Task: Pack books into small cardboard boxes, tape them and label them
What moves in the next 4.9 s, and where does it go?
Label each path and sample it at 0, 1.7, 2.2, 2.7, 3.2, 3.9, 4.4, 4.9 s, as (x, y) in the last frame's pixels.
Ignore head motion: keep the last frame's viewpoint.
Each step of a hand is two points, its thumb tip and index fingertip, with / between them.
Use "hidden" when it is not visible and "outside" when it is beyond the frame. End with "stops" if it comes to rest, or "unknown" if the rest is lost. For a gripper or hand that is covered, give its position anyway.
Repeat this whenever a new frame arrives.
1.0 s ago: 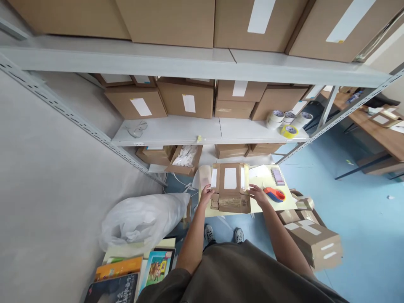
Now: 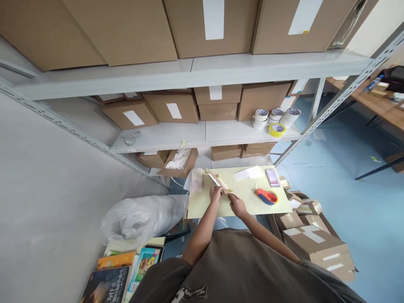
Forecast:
small cardboard box: (219, 183) (225, 186) (222, 185) (223, 186) (223, 187) (224, 188) (225, 193) (224, 189)
left hand: (224, 184)/(221, 185) (215, 188)/(211, 177) (211, 186)/(211, 177) (210, 183)/(212, 180) (210, 183)/(214, 180) (212, 182)/(214, 181) (215, 192)/(215, 186) (216, 186)/(216, 182)
right hand: (230, 205)/(226, 194) (235, 192)/(236, 187) (233, 193)/(236, 182) (232, 194)/(235, 186) (229, 194)/(233, 184) (233, 190)/(239, 191) (233, 195)/(236, 191) (231, 190)/(234, 185)

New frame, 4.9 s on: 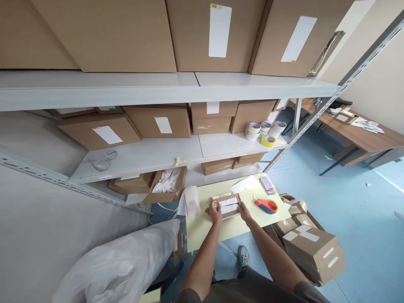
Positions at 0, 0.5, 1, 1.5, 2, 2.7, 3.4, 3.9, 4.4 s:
orange and blue tape dispenser: (266, 205) (266, 205) (265, 203) (262, 198) (238, 206) (240, 206) (245, 202) (237, 204) (236, 203)
left hand: (219, 204)/(217, 200) (217, 204)/(213, 200) (217, 202)/(210, 199) (217, 203)/(212, 199) (219, 204)/(215, 199) (228, 197)/(226, 200) (210, 204)/(210, 203) (208, 211)/(210, 210) unknown
right hand: (236, 206)/(236, 200) (255, 203)/(254, 193) (268, 209)/(266, 205) (264, 203)/(263, 199) (240, 214)/(238, 203) (243, 213)/(241, 206) (243, 202)/(248, 203) (233, 206)/(239, 204) (235, 204)/(238, 202)

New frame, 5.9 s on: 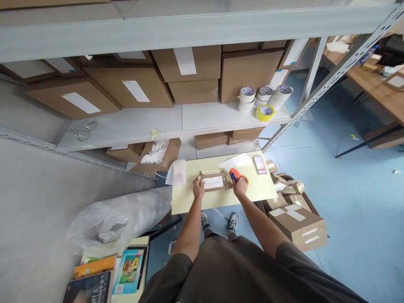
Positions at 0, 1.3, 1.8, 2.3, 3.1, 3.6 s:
orange and blue tape dispenser: (237, 177) (250, 186) stops
left hand: (201, 180)/(199, 178) (195, 178)/(192, 175) (203, 186)/(201, 179) (214, 191)/(203, 179) (214, 195)/(209, 183) (214, 196)/(213, 185)
right hand: (235, 180)/(238, 180) (228, 174)/(227, 171) unknown

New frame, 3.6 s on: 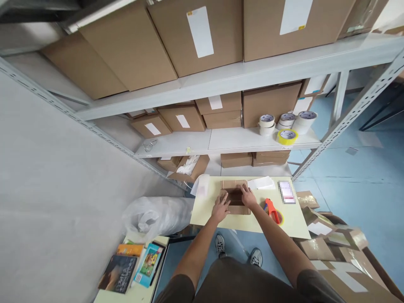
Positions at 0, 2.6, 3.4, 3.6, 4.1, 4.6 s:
small book in white foam wrap: (203, 187) (200, 181) (227, 202) stops
left hand: (229, 212)/(231, 201) (208, 187)/(209, 182) (228, 200)/(227, 200) (217, 197)/(213, 193) (226, 218)/(229, 200) (218, 218)/(221, 206)
right hand: (243, 196)/(238, 185) (221, 185)/(221, 178) (245, 187)/(242, 179) (248, 189)/(247, 182) (255, 201)/(260, 194) (235, 208)/(239, 196)

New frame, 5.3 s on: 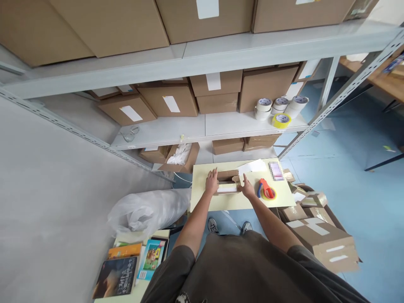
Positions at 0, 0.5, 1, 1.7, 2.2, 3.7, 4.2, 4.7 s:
orange and blue tape dispenser: (266, 189) (266, 189) (264, 187) (262, 188) (235, 183) (249, 183) (245, 184) (246, 184)
left hand: (216, 183)/(217, 169) (219, 189)/(218, 182) (220, 188)/(219, 181) (220, 189)/(220, 180) (223, 190)/(222, 181) unknown
right hand: (239, 185)/(243, 175) (238, 186)/(237, 176) (268, 186)/(269, 179) (260, 193)/(260, 188) (237, 185)/(238, 185) (245, 182)/(253, 184) (242, 184)/(249, 185) (244, 184)/(250, 185)

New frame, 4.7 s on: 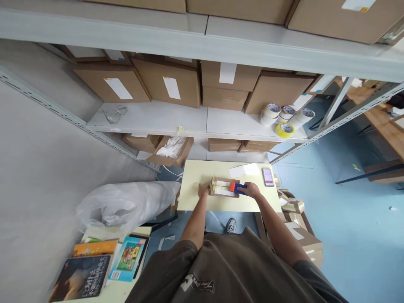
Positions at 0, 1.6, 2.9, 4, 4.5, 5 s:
small cardboard box: (224, 188) hidden (230, 185) (237, 193) (231, 189) (214, 189)
orange and blue tape dispenser: (239, 188) (233, 185) (255, 193) (259, 197) (261, 193) (219, 186)
right hand: (238, 188)/(243, 189) (235, 184)/(240, 187) (256, 191)/(261, 196) (259, 196)/(265, 198) (262, 192)/(267, 195) (218, 187)/(226, 185)

